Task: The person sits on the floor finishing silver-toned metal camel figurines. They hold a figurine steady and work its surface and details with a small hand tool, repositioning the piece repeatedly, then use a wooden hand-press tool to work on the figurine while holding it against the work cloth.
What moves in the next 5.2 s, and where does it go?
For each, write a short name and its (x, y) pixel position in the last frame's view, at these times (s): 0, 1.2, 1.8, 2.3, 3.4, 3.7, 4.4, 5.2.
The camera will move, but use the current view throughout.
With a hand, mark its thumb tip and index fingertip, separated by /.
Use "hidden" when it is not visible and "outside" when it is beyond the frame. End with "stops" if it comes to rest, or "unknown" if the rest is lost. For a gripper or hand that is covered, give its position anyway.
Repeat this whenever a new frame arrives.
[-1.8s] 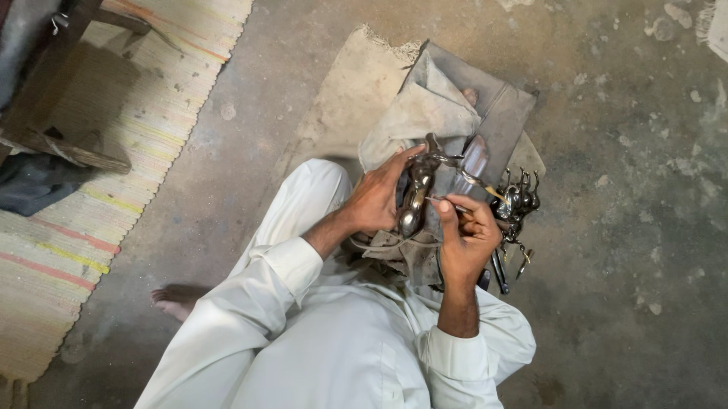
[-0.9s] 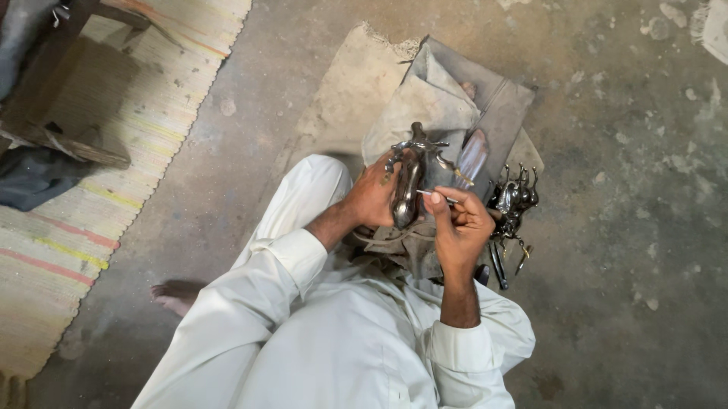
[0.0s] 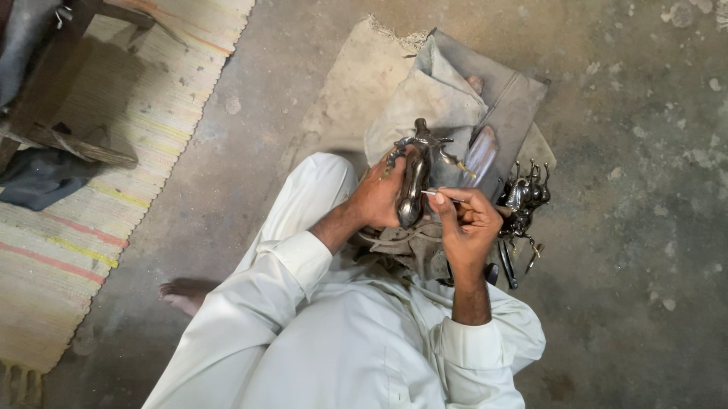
silver metal animal figurine: (414, 178) (423, 189) (415, 184) (443, 179) (445, 212) (437, 194) (426, 185) (440, 189)
small wooden-handled metal tool: (455, 200) (466, 222) (458, 218) (489, 219) (492, 233) (485, 214) (475, 212) (489, 224)
left hand: (426, 218)/(409, 148) (424, 216)/(421, 155) (422, 210)/(417, 148) (451, 208)/(444, 152) (453, 236)/(442, 168) (451, 229)/(435, 155) (434, 217)/(421, 151) (446, 216)/(435, 157)
right hand: (440, 201)/(444, 196) (441, 212)/(445, 208) (438, 209)/(442, 205) (464, 215)/(468, 214) (474, 216)/(478, 211) (470, 202)/(472, 198) (455, 207)/(458, 206) (466, 220)/(470, 217)

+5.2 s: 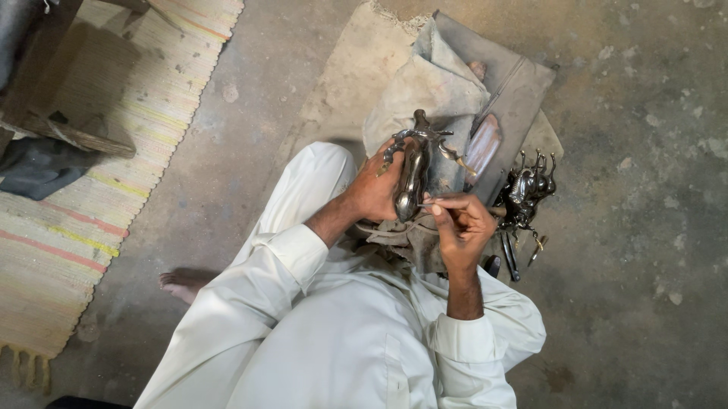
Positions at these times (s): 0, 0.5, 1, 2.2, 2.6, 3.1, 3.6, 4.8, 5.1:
silver metal animal figurine: (413, 173) (411, 169) (413, 179) (431, 186) (421, 183) (414, 185) stops
small wooden-handled metal tool: (457, 208) (456, 209) (453, 220) (460, 251) (477, 242) (478, 209) (461, 175) (458, 190) (460, 182)
left hand: (419, 201)/(408, 140) (418, 197)/(411, 143) (420, 205)/(421, 145) (392, 199)/(443, 160) (391, 208)/(426, 162) (398, 214)/(400, 166) (398, 213)/(403, 169) stops
right hand: (434, 204)/(439, 201) (429, 207)/(434, 206) (435, 220)/(438, 220) (490, 232)/(451, 225) (470, 240)/(472, 228) (460, 204)/(485, 181) (434, 176)/(437, 167) (437, 194)/(432, 187) (439, 184)/(438, 180)

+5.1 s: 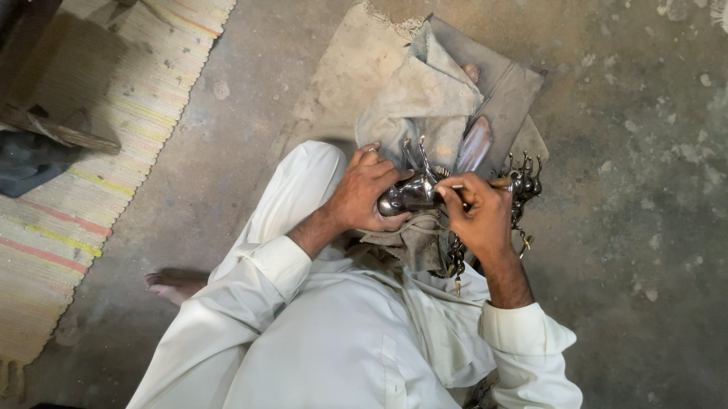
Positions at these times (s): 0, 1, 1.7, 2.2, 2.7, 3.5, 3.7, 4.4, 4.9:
small wooden-handled metal tool: (466, 186) (465, 187) (469, 192) (477, 204) (476, 199) (475, 209) (480, 199) (479, 201) (476, 208)
right hand: (445, 188)/(444, 184) (443, 191)/(445, 186) (449, 195)/(449, 190) (459, 196)/(463, 192) (455, 190)/(461, 187) (456, 204)/(456, 199) (460, 190)/(464, 187) (457, 195)/(460, 191) (455, 203)/(457, 197)

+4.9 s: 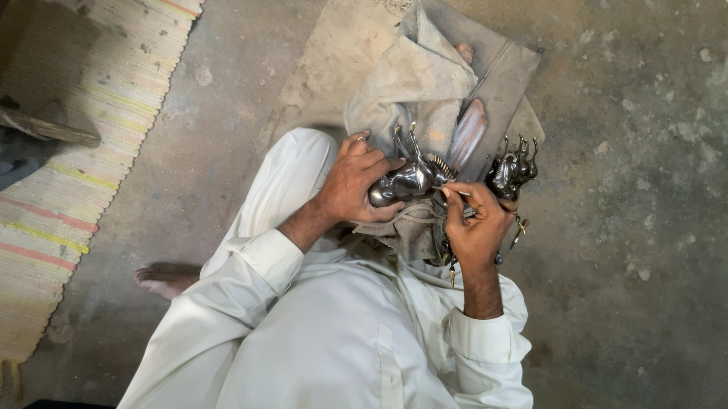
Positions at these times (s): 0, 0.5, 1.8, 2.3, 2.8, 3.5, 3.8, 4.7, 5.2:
small wooden-handled metal tool: (471, 195) (484, 187) (477, 177) (469, 157) (457, 155) (465, 147) (466, 147) (476, 183) (470, 189)
right hand: (449, 190)/(451, 184) (461, 183)/(463, 178) (459, 190)/(455, 184) (445, 164)/(444, 160) (436, 164)/(436, 162) (445, 164)/(442, 162) (444, 166)/(443, 163) (454, 181)/(458, 175) (448, 183)/(452, 180)

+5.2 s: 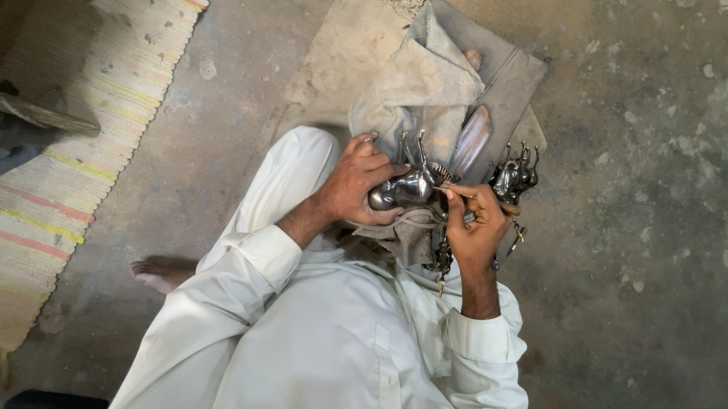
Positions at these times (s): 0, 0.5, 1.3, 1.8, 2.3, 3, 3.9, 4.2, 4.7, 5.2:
small wooden-handled metal tool: (473, 199) (472, 202) (467, 203) (438, 196) (436, 199) (435, 205) (432, 191) (437, 192) (471, 204) (436, 190)
right hand: (451, 191)/(455, 189) (449, 198)/(449, 194) (442, 199)/(445, 188) (411, 190)/(413, 181) (411, 195)/(413, 189) (417, 207)/(411, 198) (407, 187)/(410, 180) (409, 190)/(414, 183) (449, 195)/(453, 190) (409, 186)/(413, 177)

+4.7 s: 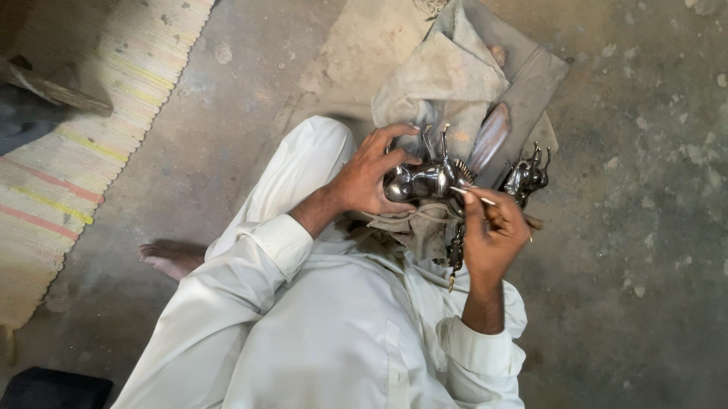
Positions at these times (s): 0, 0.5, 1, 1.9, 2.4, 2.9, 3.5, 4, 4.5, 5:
silver metal animal figurine: (431, 181) (430, 172) (430, 173) (434, 177) (431, 175) (424, 176) (420, 164) (419, 168) (435, 173) (439, 174)
small wooden-handled metal tool: (491, 203) (457, 188) (458, 191) (513, 211) (463, 260) (482, 250) (471, 245) (485, 239) (483, 271) (518, 265)
left hand: (408, 208)/(414, 163) (411, 205)/(415, 159) (411, 205)/(415, 160) (411, 203)/(417, 159) (397, 161)/(391, 152) (432, 132)/(420, 120) (429, 93)/(428, 83) (393, 128)/(381, 117) (472, 131)/(470, 93) (484, 158)/(488, 131)
right hand: (469, 194)/(474, 188) (431, 183)/(436, 174) (432, 186)/(434, 178) (487, 202)/(488, 202) (445, 245)/(445, 254) (515, 233)/(492, 235) (521, 234)/(482, 232) (525, 232)/(493, 215) (470, 265)/(462, 256) (495, 258)/(505, 239)

